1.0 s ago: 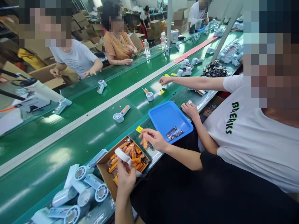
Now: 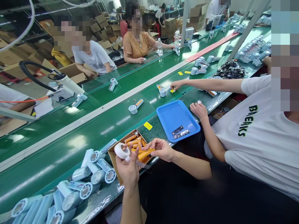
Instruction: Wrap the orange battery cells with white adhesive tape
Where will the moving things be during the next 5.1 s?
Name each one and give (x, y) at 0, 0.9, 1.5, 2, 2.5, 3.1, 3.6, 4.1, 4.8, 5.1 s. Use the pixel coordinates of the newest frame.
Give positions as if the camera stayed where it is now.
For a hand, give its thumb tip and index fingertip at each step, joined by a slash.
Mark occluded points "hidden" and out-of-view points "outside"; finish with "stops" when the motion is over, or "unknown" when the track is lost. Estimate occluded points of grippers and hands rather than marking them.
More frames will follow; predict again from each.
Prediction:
white adhesive tape roll: (121, 151) (139, 148) (143, 147) (142, 139) (154, 149) (147, 143) (153, 148) (142, 143) (129, 158) (129, 158)
orange battery cell: (146, 153) (152, 141) (148, 142) (151, 132) (152, 142) (151, 134) (156, 142) (150, 132) (160, 128) (155, 119)
light blue handheld fan housing: (102, 152) (102, 152) (102, 152) (102, 152) (102, 152) (102, 152) (102, 152) (102, 152) (105, 150) (113, 129)
left hand: (136, 151)/(126, 147) (142, 162)/(142, 153) (143, 155)/(150, 147) (141, 153)/(145, 140) (152, 155)/(155, 150) (147, 149)/(150, 143) (149, 155)/(155, 150) (143, 150)/(145, 142) (106, 154)/(107, 152) (111, 135)/(113, 133)
right hand: (153, 154)/(153, 148) (150, 148)/(143, 137) (147, 147)/(142, 137) (147, 136)/(148, 126) (153, 147)/(145, 141) (149, 139)/(145, 130) (178, 115)/(176, 119) (146, 136)/(149, 127) (160, 132)/(162, 122) (153, 121)/(158, 111)

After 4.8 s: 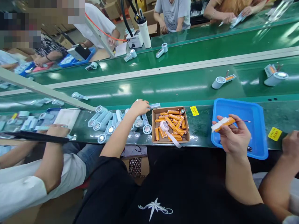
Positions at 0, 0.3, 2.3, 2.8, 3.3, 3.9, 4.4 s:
orange battery cell: (223, 124) (229, 111) (203, 111) (203, 111) (197, 101) (191, 94) (198, 93)
light blue handheld fan housing: (149, 107) (162, 93) (195, 106) (194, 102) (183, 95) (186, 94) (191, 94)
left hand: (149, 110)/(150, 109) (158, 98)/(160, 97) (184, 111)/(186, 108) (191, 101)/(194, 97) (187, 90)/(184, 94) (189, 88)/(189, 90) (192, 88)/(193, 90)
right hand: (220, 127)/(228, 118) (221, 111)/(238, 103) outside unknown

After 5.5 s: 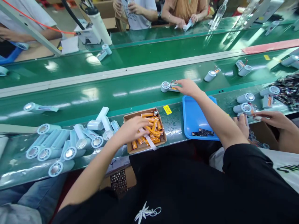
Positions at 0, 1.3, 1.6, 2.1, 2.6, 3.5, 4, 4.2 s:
white adhesive tape roll: (143, 131) (135, 159) (141, 161) (140, 159) (137, 148) (153, 159) (139, 137) (139, 137)
orange battery cell: hidden (140, 136) (144, 154) (145, 160) (150, 149) (167, 143) (183, 128) (187, 126)
left hand: (150, 126)/(151, 123) (132, 159)/(135, 152) (139, 160)/(144, 147) (141, 157)/(145, 148) (141, 149)/(144, 139) (160, 154)/(159, 149) (115, 117)/(115, 116) (101, 118)/(97, 120)

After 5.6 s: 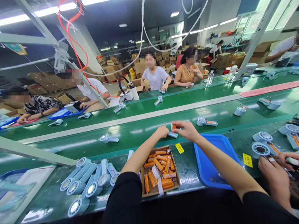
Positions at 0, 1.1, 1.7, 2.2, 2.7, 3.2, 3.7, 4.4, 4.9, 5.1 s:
white adhesive tape roll: (156, 172) (156, 172) (153, 176) (156, 174) (138, 192) (152, 195) (158, 189) (159, 180) (161, 175) (160, 179)
orange battery cell: (176, 127) hidden (182, 131) (183, 147) stops
orange battery cell: hidden hidden hidden hidden hidden (159, 165) (167, 178) (168, 174) (173, 168) (172, 171)
light blue handheld fan housing: (169, 133) (171, 132) (177, 130) (178, 146) stops
left hand: (167, 136)/(169, 136) (173, 128)/(174, 129) (151, 179)/(158, 172) (154, 176)/(156, 171) (131, 194)/(135, 184) (147, 193)/(150, 183) (157, 192)/(157, 181) (159, 187)/(158, 176) (162, 183)/(160, 173) (166, 183)/(160, 170)
right hand: (173, 130)/(171, 123) (176, 136)/(174, 134) (180, 130)/(182, 130) (169, 167)/(167, 163) (162, 205)/(163, 199) (157, 166)/(156, 154) (164, 189)/(163, 177) (166, 184)/(166, 169) (170, 173)/(171, 161) (169, 178)/(172, 166)

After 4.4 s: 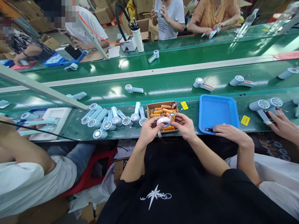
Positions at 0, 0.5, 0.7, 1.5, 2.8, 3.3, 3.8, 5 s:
orange battery cell: (172, 118) (178, 113) (178, 115) (207, 110) (169, 86) (168, 89) (170, 89) (186, 85)
light blue handheld fan housing: (133, 89) (133, 89) (133, 89) (133, 89) (164, 88) (164, 88) (167, 87) (180, 83)
left hand: (164, 125)/(164, 119) (167, 122)/(165, 117) (170, 123)/(165, 116) (156, 97)/(156, 95) (163, 88)/(163, 88) (166, 88)/(166, 88) (168, 91)/(170, 86) (163, 126)/(166, 116)
right hand: (170, 123)/(171, 115) (176, 116)/(176, 109) (174, 120)/(177, 113) (205, 114)/(211, 105) (168, 90)/(167, 84) (169, 94)/(166, 90) (172, 94)/(170, 93) (174, 130)/(173, 130)

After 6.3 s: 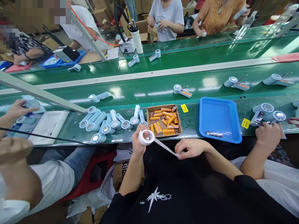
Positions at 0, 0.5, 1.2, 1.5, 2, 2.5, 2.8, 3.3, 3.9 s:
white adhesive tape roll: (146, 137) (153, 136) (163, 132) (160, 132) (163, 130) (167, 132) (170, 124) (179, 136) (165, 127)
orange battery cell: hidden (169, 119) (172, 126) (177, 123) (172, 129) (179, 121) (191, 106) (188, 111) (197, 118)
left hand: (148, 132)/(149, 131) (155, 133)/(154, 130) (163, 131)/(167, 123) (158, 128)/(162, 125) (162, 128)/(164, 125) (164, 128)/(169, 123) (170, 119)/(172, 116) (184, 132)/(182, 123) (150, 118)/(146, 119)
right hand: (178, 160)/(180, 162) (171, 119)/(169, 118) (169, 133)/(166, 127) (175, 126)/(175, 118) (170, 135)/(168, 126) (179, 122)/(180, 116) (191, 108)/(197, 98) (190, 111)/(195, 101) (196, 120)/(201, 109)

